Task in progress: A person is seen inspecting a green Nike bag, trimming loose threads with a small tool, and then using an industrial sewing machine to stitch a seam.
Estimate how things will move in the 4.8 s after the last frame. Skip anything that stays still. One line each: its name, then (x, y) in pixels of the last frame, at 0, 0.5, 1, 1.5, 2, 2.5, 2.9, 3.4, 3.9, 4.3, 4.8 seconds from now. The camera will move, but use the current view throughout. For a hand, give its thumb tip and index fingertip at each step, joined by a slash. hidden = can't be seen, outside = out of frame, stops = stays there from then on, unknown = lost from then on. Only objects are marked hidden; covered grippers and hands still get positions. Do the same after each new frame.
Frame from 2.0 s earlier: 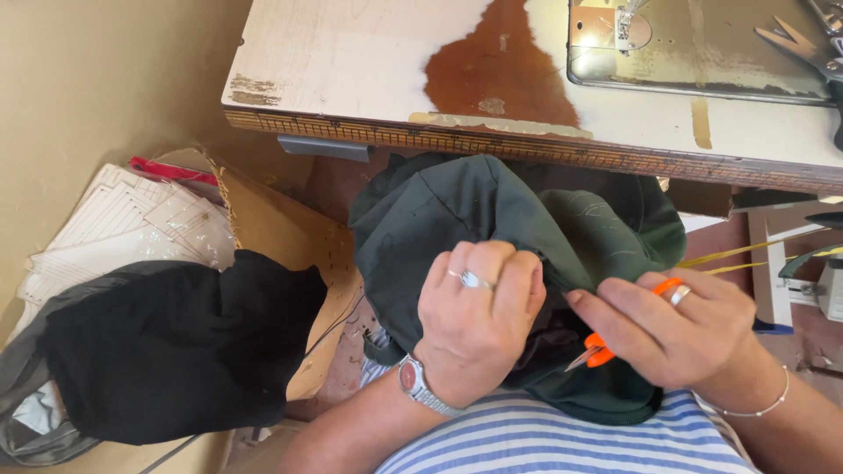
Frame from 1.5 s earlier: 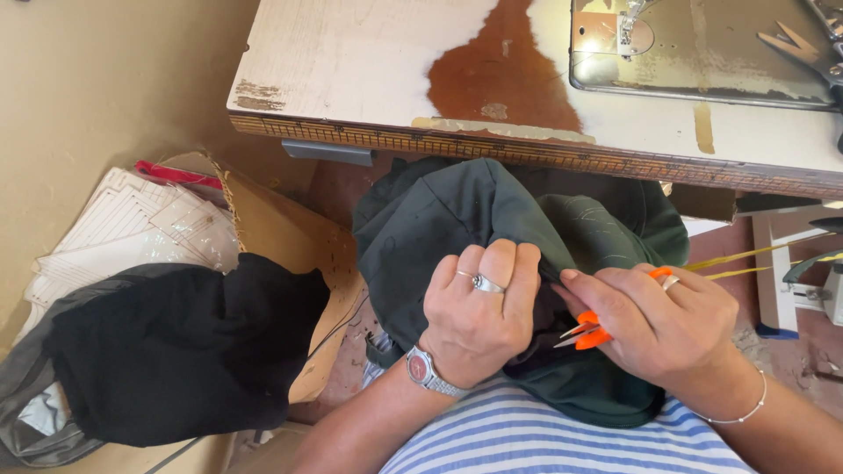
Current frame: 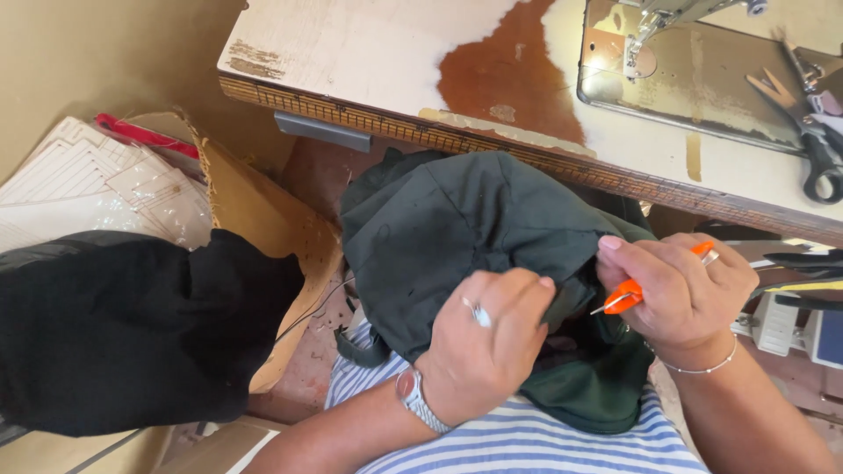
dark green backpack: (501, 274) (499, 274) (518, 258) (521, 264) (572, 281) (527, 281) (511, 265) stops
orange thread snips: (632, 292) (621, 301) (687, 124) (696, 96) stops
left hand: (542, 302)/(547, 280) (582, 332)/(552, 305) (586, 316)/(548, 284) (552, 276)/(538, 241) (656, 268)/(650, 230) (516, 255)/(544, 242) (552, 249)/(529, 249) (552, 249)/(547, 254) (558, 257)/(544, 267) (548, 246)/(555, 259) (560, 261)/(561, 262)
right hand: (620, 240)/(613, 240) (598, 261)/(601, 254) (690, 134)/(687, 117) (626, 275)/(614, 206) (739, 227)/(734, 195) (655, 250)/(649, 231) (597, 265)/(594, 223) (606, 249)/(590, 262) (596, 257)/(586, 258) (597, 261)/(588, 270) (580, 260)/(587, 246)

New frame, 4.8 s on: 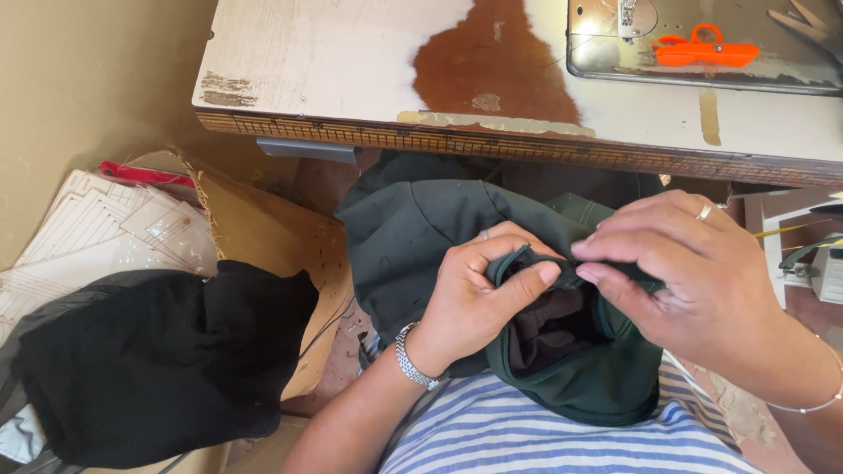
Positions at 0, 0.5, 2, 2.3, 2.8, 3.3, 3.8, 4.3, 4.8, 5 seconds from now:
left hand: (555, 269)/(559, 268) (557, 273)/(560, 266) (542, 283)/(551, 280) (541, 279)/(540, 289) (563, 294)/(551, 295) (540, 268)/(542, 279) (544, 308)/(547, 285) (555, 300)/(534, 252) (546, 281)/(536, 276) (540, 264)/(529, 256)
right hand: (578, 264)/(583, 248) (584, 262)/(585, 272) (576, 262)/(593, 278) (574, 281)/(569, 266) (564, 268)/(559, 271) (563, 287)/(562, 253) (561, 265)/(561, 259) (573, 275)/(578, 265) (598, 275)/(600, 286) (577, 284)/(596, 254)

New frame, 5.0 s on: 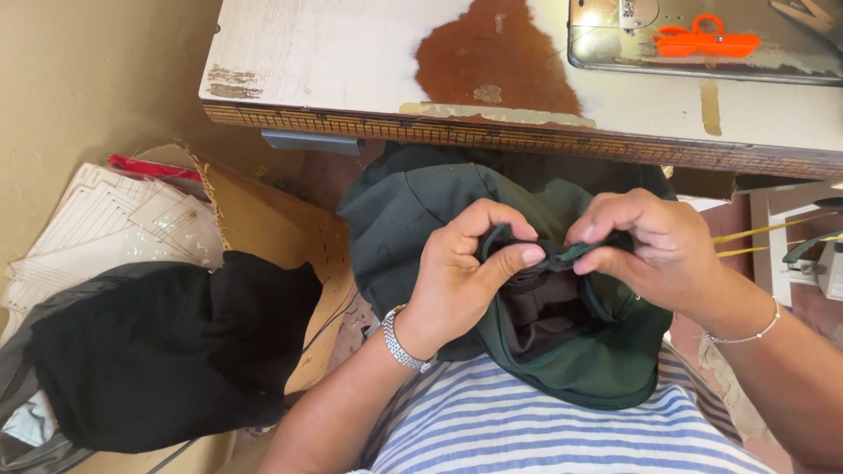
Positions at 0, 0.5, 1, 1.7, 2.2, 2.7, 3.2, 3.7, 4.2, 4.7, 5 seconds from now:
left hand: (538, 249)/(528, 241) (531, 234)/(543, 219) (539, 244)/(541, 220) (536, 254)/(554, 256) (556, 278)/(546, 279) (562, 282)/(545, 275) (553, 276)/(532, 220) (559, 287)/(546, 261) (546, 299)/(545, 304) (547, 316)/(543, 318) (540, 310)/(539, 309)
right hand: (576, 271)/(594, 240) (577, 255)/(567, 234) (588, 247)/(574, 239) (580, 264)/(589, 270) (574, 271)/(588, 265) (567, 256)/(580, 246) (573, 261)/(582, 264) (569, 262)/(578, 272) (640, 258)/(641, 240) (579, 339)/(598, 269) (607, 292)/(616, 313)

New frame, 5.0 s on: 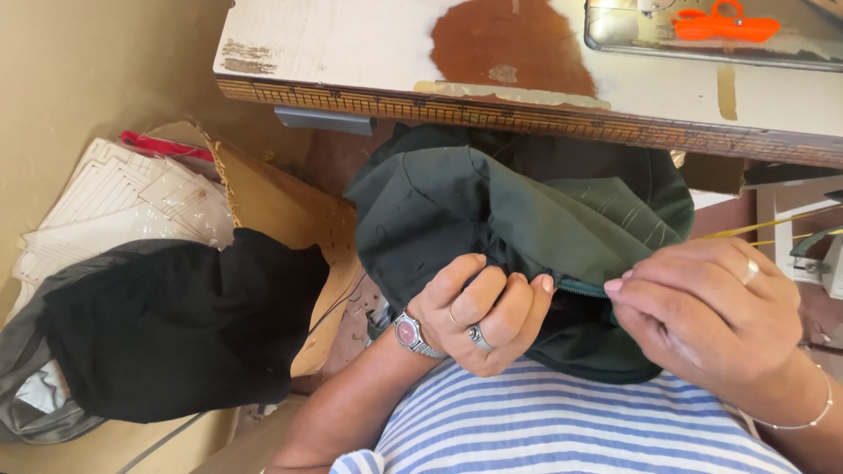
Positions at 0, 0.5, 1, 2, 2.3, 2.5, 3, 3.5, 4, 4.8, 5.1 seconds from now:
dark green backpack: (519, 246) (519, 246) (515, 253) (505, 258) (510, 241) (506, 237) (498, 237) (497, 238) (513, 242) (642, 255) (586, 240)
left hand: (550, 285)/(549, 284) (553, 284)/(554, 286) (562, 269)/(551, 265) (572, 237)/(563, 209) (572, 192)/(552, 173) (568, 191)/(551, 172) (559, 201)/(578, 167) (565, 218)/(580, 174) (556, 187)/(585, 162) (715, 102)/(681, 124) (581, 231)/(596, 200)
right hand: (616, 270)/(624, 291) (586, 274)/(593, 280) (592, 262)/(574, 253) (614, 206)/(608, 203) (625, 165)/(604, 154) (595, 211)/(597, 181) (599, 214)/(603, 185) (604, 216)/(608, 189) (562, 237)/(581, 220) (710, 296)/(740, 278) (666, 292)/(699, 283)

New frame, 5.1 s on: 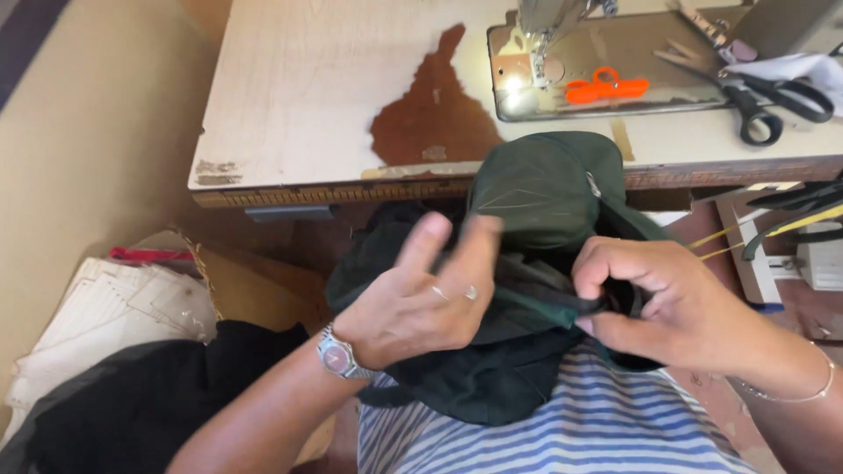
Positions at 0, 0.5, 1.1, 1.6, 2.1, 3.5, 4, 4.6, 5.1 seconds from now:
dark green backpack: (507, 283) (496, 302) (477, 299) (475, 297) (474, 298) stops
left hand: (481, 280)/(493, 252) (416, 273)/(422, 219) (490, 275)/(496, 259) (506, 301)/(505, 310) (506, 276)/(507, 292) (503, 278)/(510, 299) (506, 285)/(512, 301) (520, 301)/(514, 304) (511, 297)/(510, 301)
right hand: (581, 317)/(602, 306) (548, 310)/(554, 295) (525, 282)/(516, 268) (531, 301)/(524, 274) (527, 330)/(541, 310) (541, 281)/(537, 280) (540, 278)/(543, 290) (532, 294)/(535, 294) (529, 307)/(528, 307)

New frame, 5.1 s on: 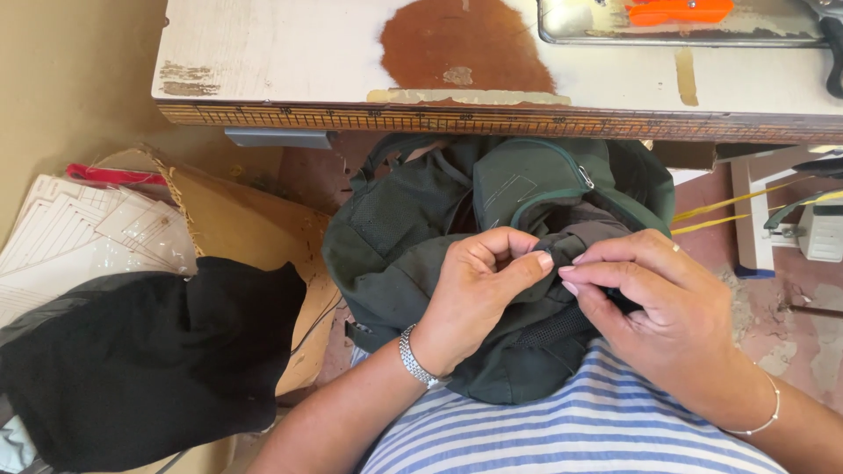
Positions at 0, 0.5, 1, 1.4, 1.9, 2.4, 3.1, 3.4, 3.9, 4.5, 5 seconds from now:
dark green backpack: (497, 263) (497, 262) (497, 263) (495, 263) (498, 266) (496, 265) (497, 260) (507, 262) (522, 265) (504, 261) (503, 260)
left hand: (547, 260)/(544, 265) (548, 270)/(546, 273) (542, 255)/(542, 269) (536, 253)/(540, 266) (543, 255)/(545, 267) (550, 279)/(546, 287) (537, 271)/(535, 277) (557, 287)/(563, 277) (503, 255)/(517, 249) (530, 276)/(540, 279) (531, 287)/(538, 285)
right hand: (570, 274)/(571, 275) (568, 276)/(566, 273) (580, 291)/(565, 288) (578, 281)/(585, 267) (613, 295)/(604, 276) (603, 302)/(600, 298) (637, 264)/(608, 257) (605, 246)/(554, 241) (691, 260)/(675, 254) (566, 285)/(553, 290) (585, 281)/(585, 281)

